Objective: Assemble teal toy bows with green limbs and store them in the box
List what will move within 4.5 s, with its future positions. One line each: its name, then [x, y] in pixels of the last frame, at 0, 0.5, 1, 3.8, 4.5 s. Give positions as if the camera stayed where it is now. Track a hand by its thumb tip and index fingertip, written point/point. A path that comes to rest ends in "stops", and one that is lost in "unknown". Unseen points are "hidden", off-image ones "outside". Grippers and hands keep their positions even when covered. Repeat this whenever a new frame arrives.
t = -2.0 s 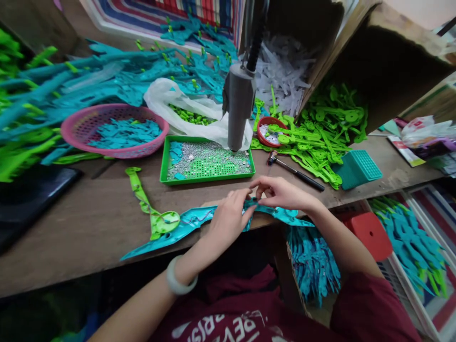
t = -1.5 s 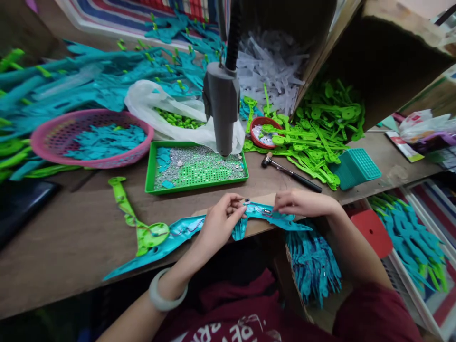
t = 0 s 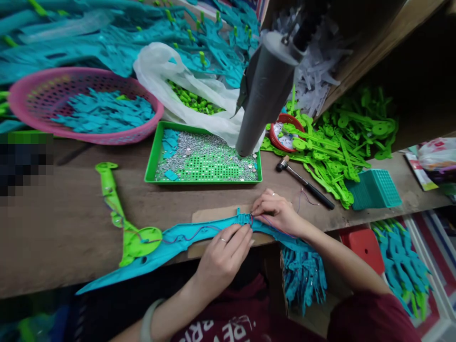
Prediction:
teal toy bow body: [241, 220] [241, 220] [241, 224] [170, 230] [170, 230]
green limb half with wires: [120, 219] [120, 219] [120, 219] [120, 219] [134, 228]
translucent curved blade insert: hidden hidden hidden [137, 281] [28, 235]
left hand: [247, 242]/[257, 232] [245, 242]/[256, 233] [246, 240]/[249, 231] outside/[176, 302] [66, 255]/[89, 250]
right hand: [251, 217]/[253, 220] [255, 221]/[252, 222] [309, 247]/[306, 250] outside [131, 299]/[118, 279]

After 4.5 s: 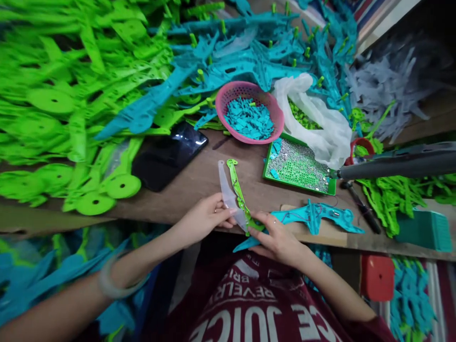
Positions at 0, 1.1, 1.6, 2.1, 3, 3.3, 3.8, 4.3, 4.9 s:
green limb half with wires: [241, 199] [238, 205] [242, 206] [249, 210] [243, 201] stops
translucent curved blade insert: [229, 195] [235, 210] [235, 210] [235, 210] [236, 205] [239, 203] stops
green limb cover with round disc: hidden hidden hidden hidden [302, 153] [302, 153] [302, 153] [299, 146] [297, 189]
left hand: [239, 211]/[236, 209] [219, 128]/[205, 138] unknown

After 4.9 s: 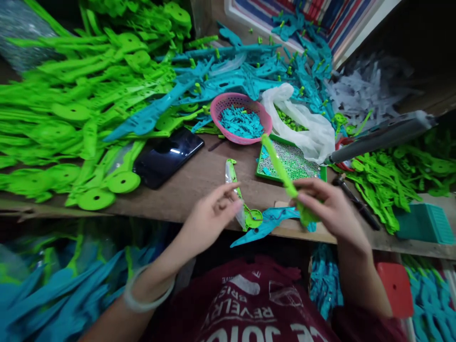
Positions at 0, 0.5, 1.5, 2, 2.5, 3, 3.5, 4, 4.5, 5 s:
translucent curved blade insert: [234, 198] [234, 198] [227, 199] [227, 199] [226, 200] [226, 202] [228, 204] [229, 204] [227, 200] [230, 198]
green limb cover with round disc: [284, 179] [214, 215] [272, 189] stops
left hand: [240, 200]/[241, 190] [224, 221]/[225, 224] [236, 179]/[223, 167] [232, 176]/[220, 165] [226, 176]/[218, 170] [227, 179]/[223, 175] [231, 182]/[230, 176] [224, 184]/[230, 175] [218, 200]/[222, 192] [229, 203]/[225, 190]
right hand: [292, 194]/[287, 186] [248, 263]/[235, 248] [240, 218]/[240, 206] [242, 217]/[240, 210] [242, 218]/[241, 214] [239, 219]/[240, 214] [239, 219]/[240, 211] [294, 192]/[291, 193] [256, 211]/[255, 213] [241, 214]/[238, 210]

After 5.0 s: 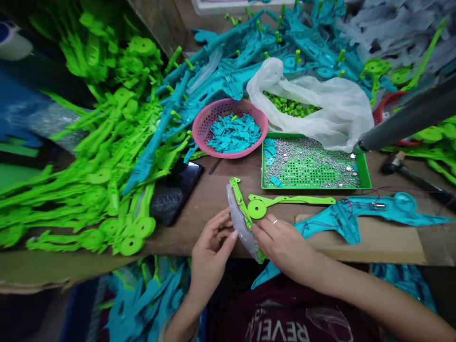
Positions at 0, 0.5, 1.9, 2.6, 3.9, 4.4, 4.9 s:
left hand: [237, 232]/[231, 216] [237, 228]/[229, 211] [244, 224]/[228, 202] [243, 227]/[228, 205] [241, 222]/[227, 206] [241, 222]/[229, 204] [242, 221]/[231, 200]

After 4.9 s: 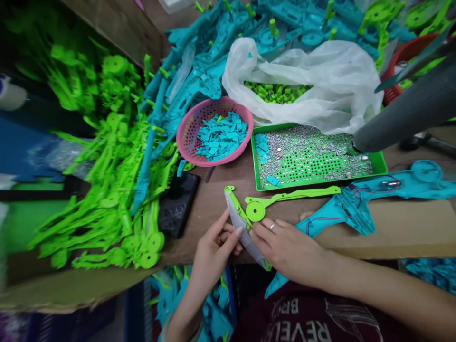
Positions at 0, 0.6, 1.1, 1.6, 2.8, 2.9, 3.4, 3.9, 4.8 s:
green limb half with wires: [242, 217] [244, 216] [245, 212] [246, 219] [243, 215] [242, 216] [250, 229] stops
translucent curved blade insert: [239, 229] [242, 228] [245, 228] [242, 233] [244, 238] [244, 237] [246, 235] [245, 239] [243, 235]
left hand: [242, 228]/[232, 205] [244, 232]/[231, 197] [239, 230]/[226, 201] [235, 236]/[234, 223] [227, 248]/[231, 233] [227, 248]/[232, 232] [233, 240]/[236, 228] [239, 240]/[236, 230] [240, 228]/[238, 214]
right hand: [256, 249]/[250, 240] [257, 240]/[253, 238] [254, 236]/[250, 233] [256, 239]/[255, 240] [246, 228]/[240, 228] [247, 229]/[241, 231] [244, 227]/[246, 224] stops

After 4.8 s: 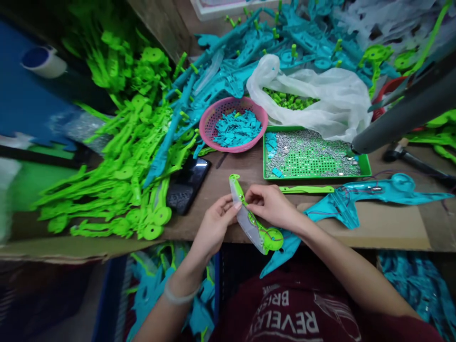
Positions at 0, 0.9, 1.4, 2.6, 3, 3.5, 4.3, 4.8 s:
teal toy bow body: [342, 202] [342, 202] [342, 202] [342, 202] [342, 202] [342, 202] [342, 202] [353, 216]
green limb half with wires: [249, 213] [256, 218] [256, 218] [258, 215] [257, 214] [249, 214] [245, 216] [252, 209]
green limb cover with round disc: [291, 190] [283, 185] [215, 181] [259, 208] [257, 209] [248, 209] [244, 211] [251, 205]
left hand: [245, 204]/[242, 197] [228, 192]/[224, 181] [232, 206]/[245, 204] [243, 254]/[240, 228] [233, 184]/[237, 177] [236, 179]/[240, 176] [235, 176]/[236, 176] [249, 184]/[249, 185]
right hand: [249, 207]/[247, 207] [314, 188]/[315, 191] [254, 237]/[234, 216] [277, 251]/[259, 239] [276, 253]/[263, 241] [274, 249]/[260, 240] [271, 254]/[264, 247] [274, 249]/[265, 240]

